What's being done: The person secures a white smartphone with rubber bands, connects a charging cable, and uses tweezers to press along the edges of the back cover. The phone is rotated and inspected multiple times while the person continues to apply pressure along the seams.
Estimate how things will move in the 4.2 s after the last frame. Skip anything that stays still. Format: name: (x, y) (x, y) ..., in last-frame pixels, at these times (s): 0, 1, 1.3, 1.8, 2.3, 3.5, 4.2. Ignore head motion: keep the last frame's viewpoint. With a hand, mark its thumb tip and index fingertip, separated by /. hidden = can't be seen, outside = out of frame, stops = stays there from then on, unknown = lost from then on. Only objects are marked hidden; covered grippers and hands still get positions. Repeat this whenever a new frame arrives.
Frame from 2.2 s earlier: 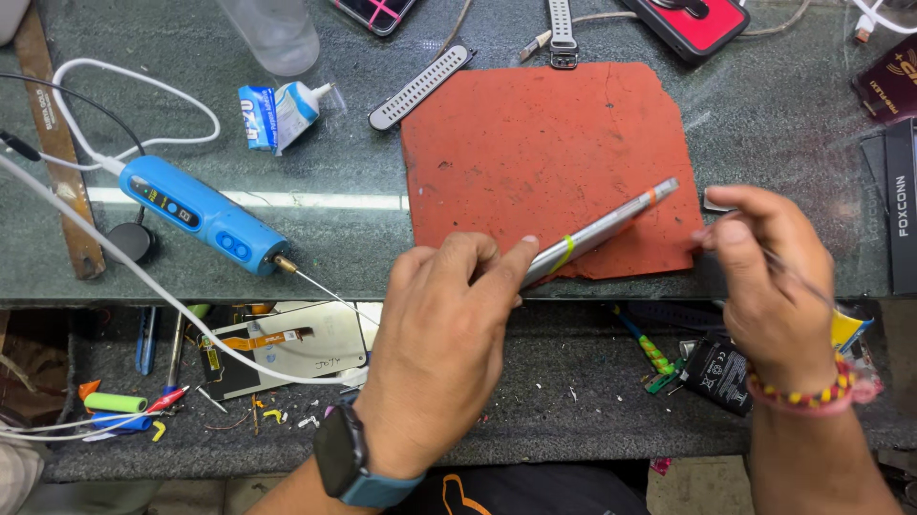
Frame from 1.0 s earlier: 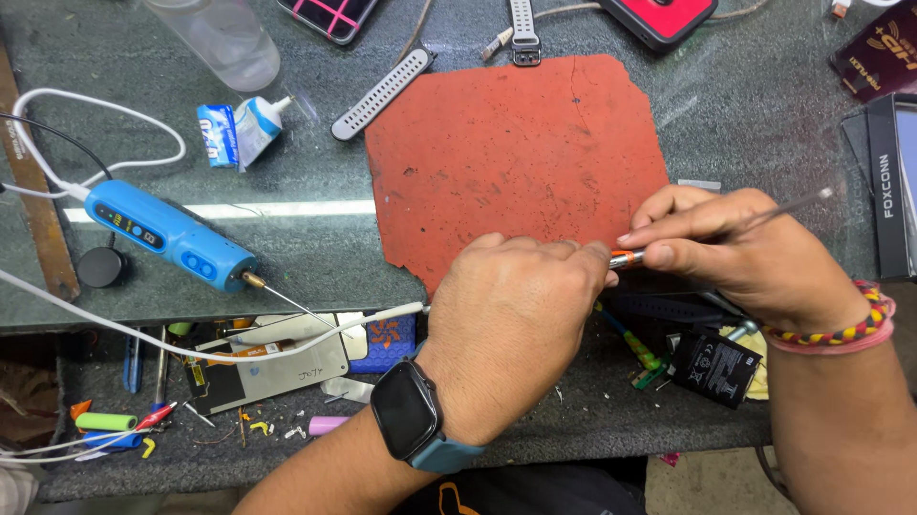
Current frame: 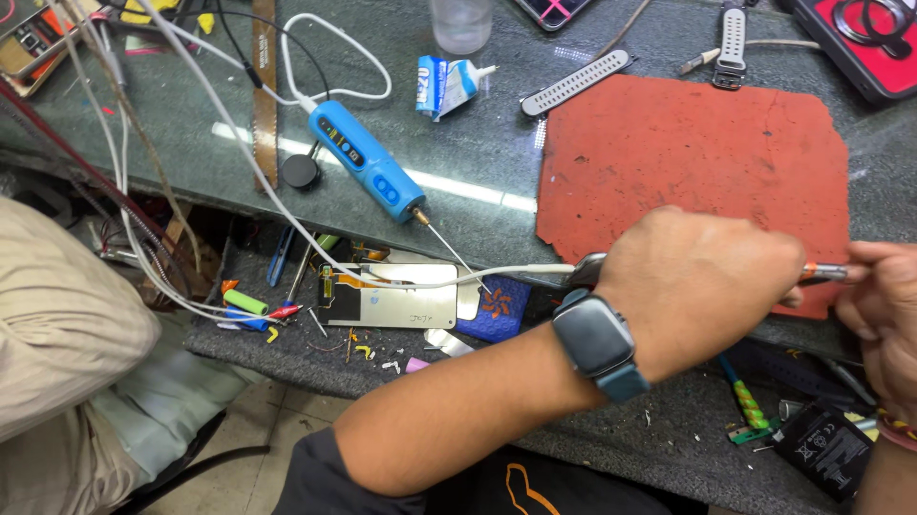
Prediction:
white smartphone with rubber bands: (817, 272) (704, 246) (702, 247) (698, 286) (584, 269) (595, 258) (697, 254)
left hand: (801, 295)/(761, 281) (697, 206)/(750, 169) (700, 309)/(718, 208) (701, 351)/(718, 219) (602, 325)/(599, 236) (598, 261)/(639, 222) (702, 311)/(720, 237)
right hand: (881, 261)/(847, 261) outside/(879, 274) outside/(877, 277) (911, 293)/(880, 283) (899, 291)/(876, 276) (900, 296)/(877, 283) outside/(895, 284)

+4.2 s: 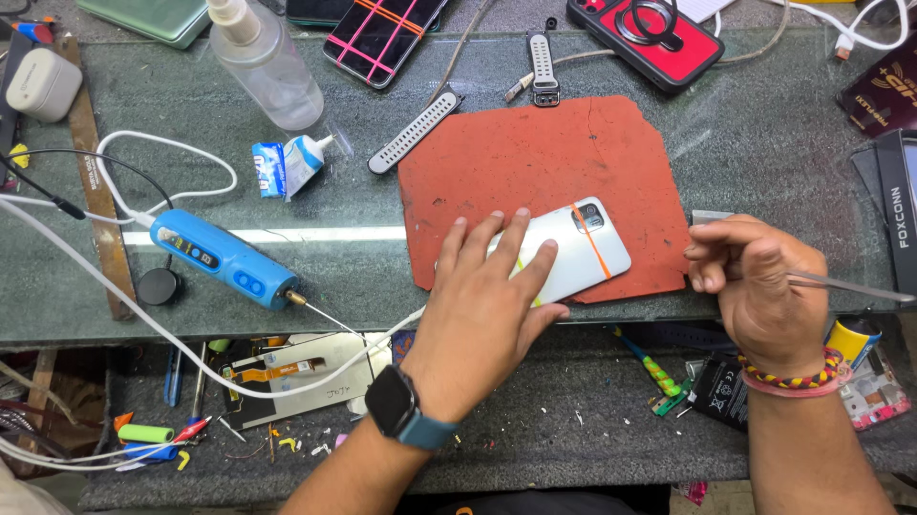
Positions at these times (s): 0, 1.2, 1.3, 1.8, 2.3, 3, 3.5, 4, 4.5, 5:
white smartphone with rubber bands: (552, 257) (531, 267) (531, 267) (531, 267) (531, 267) (531, 267) (539, 267) (548, 258) stops
metal tweezers: (828, 282) (735, 274) (703, 300) (579, 403) (579, 410) (588, 415) (571, 413) (678, 375) (686, 339) (693, 315)
left hand: (557, 311)/(549, 244) (563, 465)/(570, 457) (560, 469)/(557, 462) (575, 483)/(560, 468) (579, 489)/(571, 473) (535, 426)/(549, 399) (491, 340)/(476, 277) (571, 347)/(569, 250) (561, 348)/(576, 238) (557, 342)/(579, 237)
right hand: (774, 247)/(703, 241) (688, 291)/(685, 305) (646, 332)/(651, 332) (593, 425)/(594, 400) (613, 420)/(619, 405) (585, 428)/(593, 398) (586, 430)/(583, 407) (671, 378)/(682, 334) (655, 331)/(671, 317) (665, 310)/(671, 300)

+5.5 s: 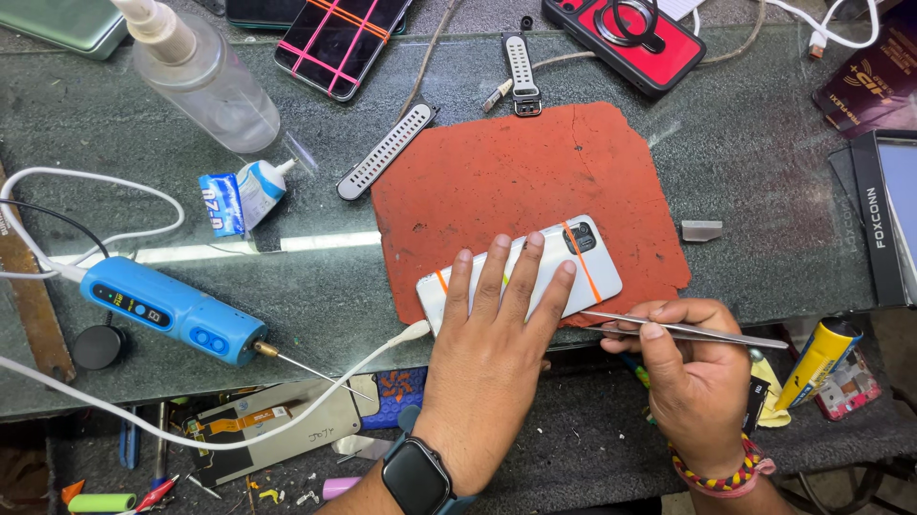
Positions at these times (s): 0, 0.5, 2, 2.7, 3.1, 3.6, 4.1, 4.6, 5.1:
white smartphone with rubber bands: (527, 276) (531, 284) (518, 300) (518, 300) (518, 300) (515, 296) (508, 299) stops
metal tweezers: (685, 329) (681, 383) (585, 389) (583, 390) (584, 401) (602, 423) (475, 419) (465, 406) (472, 419)
blue electric glue remover tool: (172, 310) (172, 310) (108, 277) (95, 283) stops
left hand: (543, 357)/(565, 260) (539, 335)/(569, 266) (119, 324)/(155, 269) (386, 371)/(394, 325) (433, 379)/(434, 329) (452, 382)/(448, 368) (451, 381)/(406, 276) stops
right hand: (651, 325)/(656, 314) (661, 386)/(662, 368) (561, 411)/(561, 389) (560, 416)/(556, 388) (558, 422)/(554, 397) (580, 425)/(565, 424) (501, 437)/(454, 342) (490, 421)/(447, 320) (501, 435)/(448, 341)

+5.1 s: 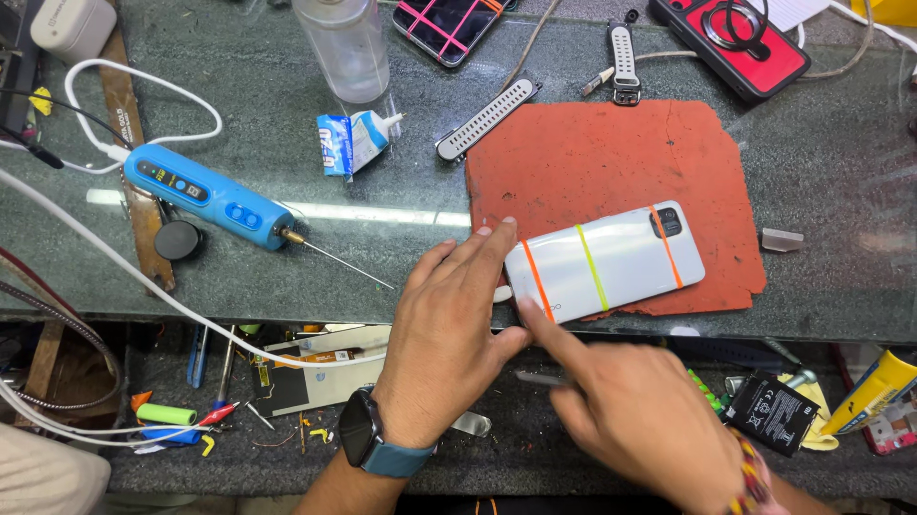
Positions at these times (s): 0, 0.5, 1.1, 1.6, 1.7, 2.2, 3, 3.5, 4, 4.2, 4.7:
metal tweezers: (542, 378) (706, 363) (608, 367) (686, 392) (691, 398) (545, 385) (552, 375) (536, 345) (547, 369) (551, 376) (533, 343)
left hand: (527, 337)/(506, 224) (543, 347)/(505, 226) (541, 340)/(537, 268) (544, 340)/(512, 333) (542, 340)/(516, 324) (532, 335)/(517, 232) (529, 332)/(512, 224) stops
right hand: (567, 397)/(526, 302) (657, 354)/(609, 342) (565, 347)/(594, 353) (630, 362)/(650, 360) (641, 364)/(650, 360) (574, 389)/(533, 287) (567, 394)/(537, 304) (561, 375)/(532, 290) (563, 385)/(530, 294) (571, 401)/(535, 304) (559, 377)/(531, 283)

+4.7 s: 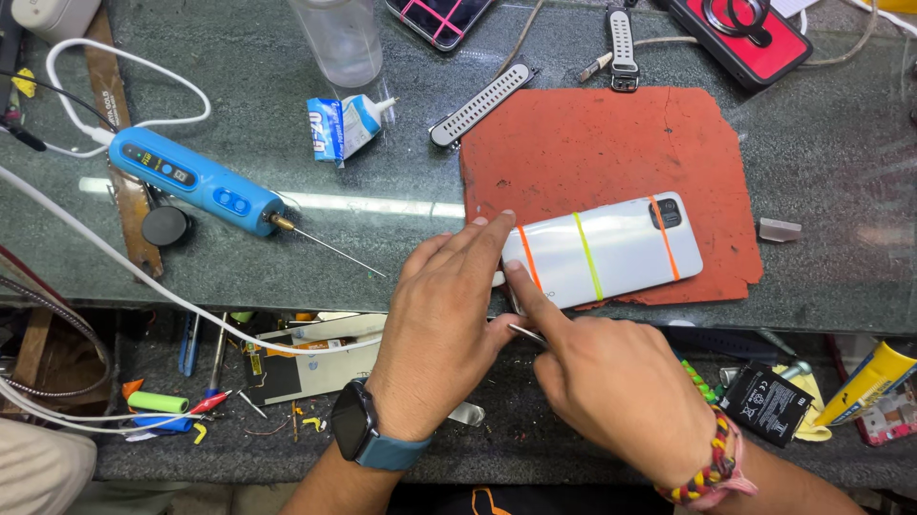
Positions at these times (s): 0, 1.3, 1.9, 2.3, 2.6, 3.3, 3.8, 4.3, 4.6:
white smartphone with rubber bands: (602, 253) (600, 254) (600, 255) (599, 257) (599, 255) (627, 250) (645, 256) (686, 308) (692, 359)
metal tweezers: (527, 335) (527, 321) (525, 325) (614, 422) (615, 397) (610, 387) (611, 389) (614, 389) (621, 396)
left hand: (519, 320)/(505, 213) (519, 321)/(504, 212) (520, 320)/(505, 209) (532, 333)/(528, 258) (534, 328)/(533, 291) (590, 337)/(593, 247) (635, 321)/(642, 247) (643, 352)/(693, 307) (645, 387)/(690, 370)
right hand: (553, 369)/(526, 274) (547, 355)/(523, 255) (544, 357)/(523, 256) (607, 438)/(562, 398) (607, 412)/(582, 368) (617, 404)/(612, 363) (624, 400)/(614, 361) (627, 402)/(624, 372) (655, 410)/(651, 381)

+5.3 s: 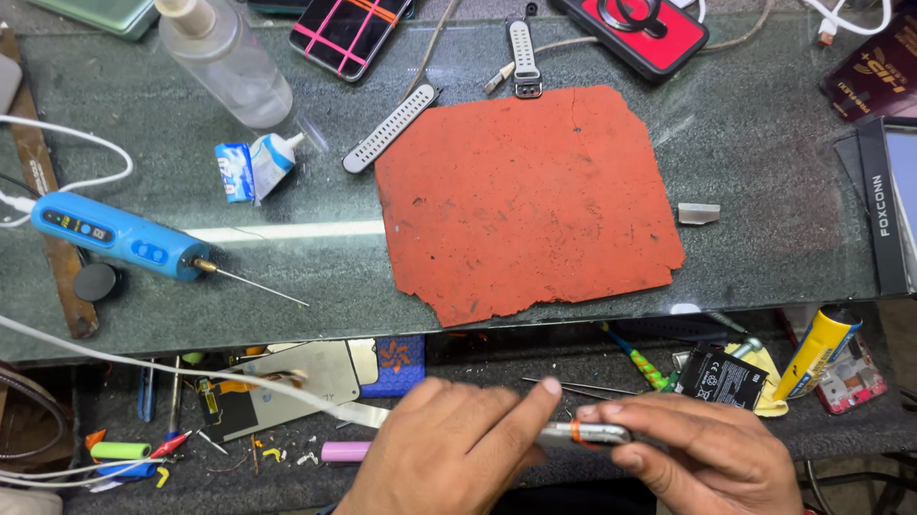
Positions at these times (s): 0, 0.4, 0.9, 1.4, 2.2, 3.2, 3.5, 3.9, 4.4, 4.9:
white smartphone with rubber bands: (562, 432) (568, 487) outside outside outside outside outside stops
left hand: (536, 457)/(550, 387) (537, 493)/(552, 453) outside outside outside outside outside outside stops
right hand: (624, 454)/(611, 409) (607, 493)/(600, 482) outside outside outside outside outside outside outside (611, 506)/(595, 511)

